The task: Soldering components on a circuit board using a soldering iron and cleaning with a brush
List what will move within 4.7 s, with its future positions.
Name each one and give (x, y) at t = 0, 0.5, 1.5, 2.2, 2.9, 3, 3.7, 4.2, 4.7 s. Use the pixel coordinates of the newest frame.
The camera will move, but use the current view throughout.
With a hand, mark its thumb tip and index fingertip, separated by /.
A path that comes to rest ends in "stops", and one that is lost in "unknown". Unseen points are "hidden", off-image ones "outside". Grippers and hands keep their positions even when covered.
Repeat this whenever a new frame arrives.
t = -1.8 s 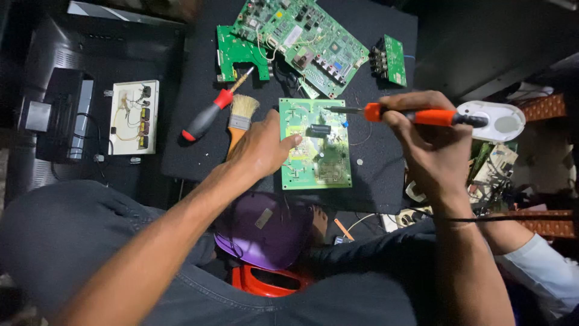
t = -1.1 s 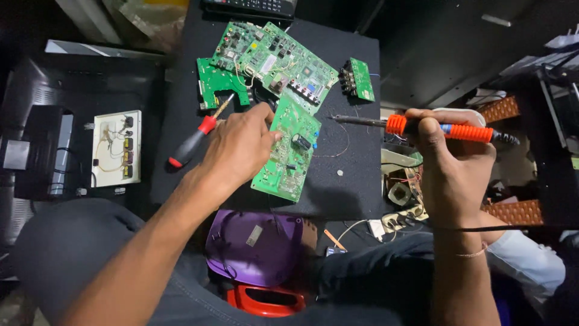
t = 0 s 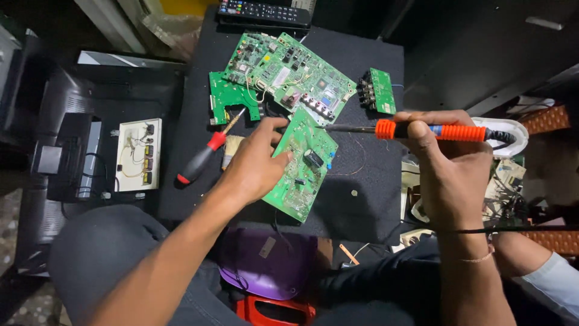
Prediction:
orange soldering iron: (412, 130) (391, 121) (374, 122) (375, 120) (375, 119) (375, 120) (368, 124) stops
left hand: (290, 154)/(285, 123) (278, 165)/(277, 129) (277, 168)/(282, 140) (277, 170)/(283, 140) (277, 168)/(285, 139) (276, 169)/(278, 135) (275, 167)/(272, 133) (274, 169)/(276, 136) (274, 168)/(272, 133)
right hand: (416, 122)/(414, 122) (388, 112)/(388, 111) (372, 114)/(375, 112) (372, 112)/(377, 108) (371, 112)/(374, 110) (371, 112)/(373, 109) (358, 118)/(365, 115) (359, 120)/(365, 117) (356, 122)/(361, 119)

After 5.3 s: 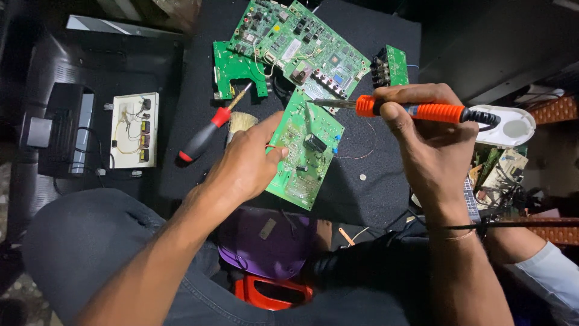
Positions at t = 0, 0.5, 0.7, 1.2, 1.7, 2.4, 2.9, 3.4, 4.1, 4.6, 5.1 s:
orange soldering iron: (396, 109) (394, 110) (395, 110) (392, 113) (394, 112) (395, 112) (398, 111) (410, 106) stops
left hand: (284, 152)/(285, 115) (283, 152)/(286, 114) (284, 152)/(286, 114) (283, 152)/(283, 114) (283, 153)/(284, 115) (282, 152)/(289, 115) (284, 152)/(290, 115) (284, 151)/(292, 114) (287, 154)/(295, 111) (288, 153)/(297, 115) (288, 151)/(289, 114)
right hand: (387, 103)/(393, 99) (386, 104)/(391, 102) (385, 104)/(391, 101) (384, 108)/(389, 103) (387, 107)/(392, 104) (386, 108)/(391, 104) (391, 106)/(394, 104) (405, 96)/(412, 97) (406, 97)/(413, 98) (409, 94)/(415, 93) (404, 95)/(411, 97)

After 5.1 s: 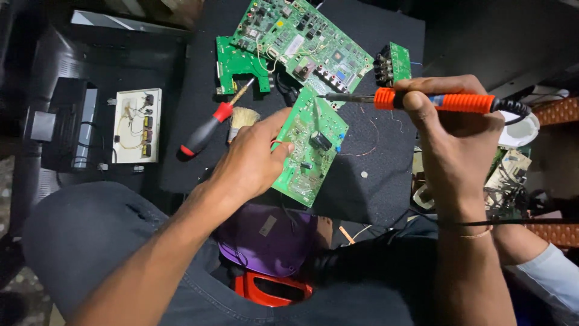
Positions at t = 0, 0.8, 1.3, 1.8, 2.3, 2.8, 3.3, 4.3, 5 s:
orange soldering iron: (416, 101) (386, 123) (369, 134) (368, 134) (368, 133) (373, 130) (387, 113) (398, 100) (396, 102)
left hand: (289, 146)/(292, 109) (292, 145)/(296, 118) (291, 148)/(302, 117) (291, 149)/(303, 121) stops
right hand: (408, 88)/(415, 91) (360, 123)/(375, 118) (341, 133)/(354, 126) (341, 133)/(354, 125) (342, 132)/(355, 126) (348, 129)/(362, 122) (370, 109)/(381, 101) (401, 86)/(405, 89) (389, 90)/(399, 90)

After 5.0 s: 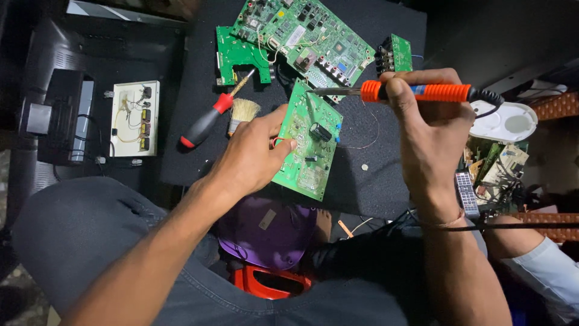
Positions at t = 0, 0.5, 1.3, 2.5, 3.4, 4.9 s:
orange soldering iron: (400, 91) (380, 115) (368, 121) (396, 105) (395, 107) (401, 107)
right hand: (393, 80)/(402, 80) (357, 111)/(368, 104) (342, 115)/(355, 113) (377, 94)/(387, 93) (378, 95)/(384, 100) (385, 97)/(392, 97)

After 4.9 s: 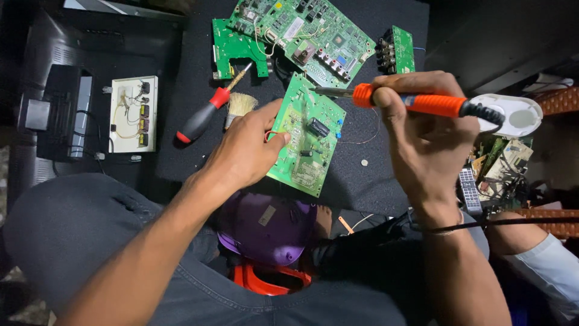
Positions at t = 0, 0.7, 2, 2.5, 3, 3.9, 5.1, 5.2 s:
orange soldering iron: (400, 100) (420, 99) (404, 103) (402, 105) (394, 110) (378, 105) (360, 77) (357, 74)
left hand: (286, 138)/(301, 110) (283, 133)/(273, 117) (285, 133)/(272, 118) (285, 134)/(271, 118) (285, 133)/(271, 119) (287, 137)/(271, 121) (289, 139)/(268, 128) (286, 142)/(269, 128)
right hand: (383, 89)/(391, 88) (407, 82)/(409, 90) (382, 90)/(387, 96) (380, 93)/(385, 96) (370, 98)/(382, 106) (360, 94)/(368, 104) (335, 69)/(361, 74) (332, 64)/(356, 71)

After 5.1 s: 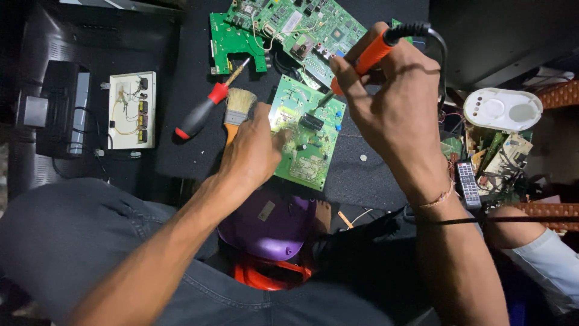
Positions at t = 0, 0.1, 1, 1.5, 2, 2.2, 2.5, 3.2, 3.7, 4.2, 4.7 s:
orange soldering iron: (358, 69) (356, 66) (346, 56) (351, 47) (357, 41) (357, 41) (358, 40) (357, 40) (355, 40) (341, 43) (357, 34)
right hand: (333, 61)/(360, 66) (330, 56)/(354, 63) (321, 45)/(346, 56) (328, 40)/(353, 47) (334, 34)/(357, 41) (334, 33)/(355, 38) (334, 31)/(357, 38) (334, 31)/(357, 39) (332, 33)/(355, 39) (319, 35)/(342, 41) (336, 22)/(361, 52)

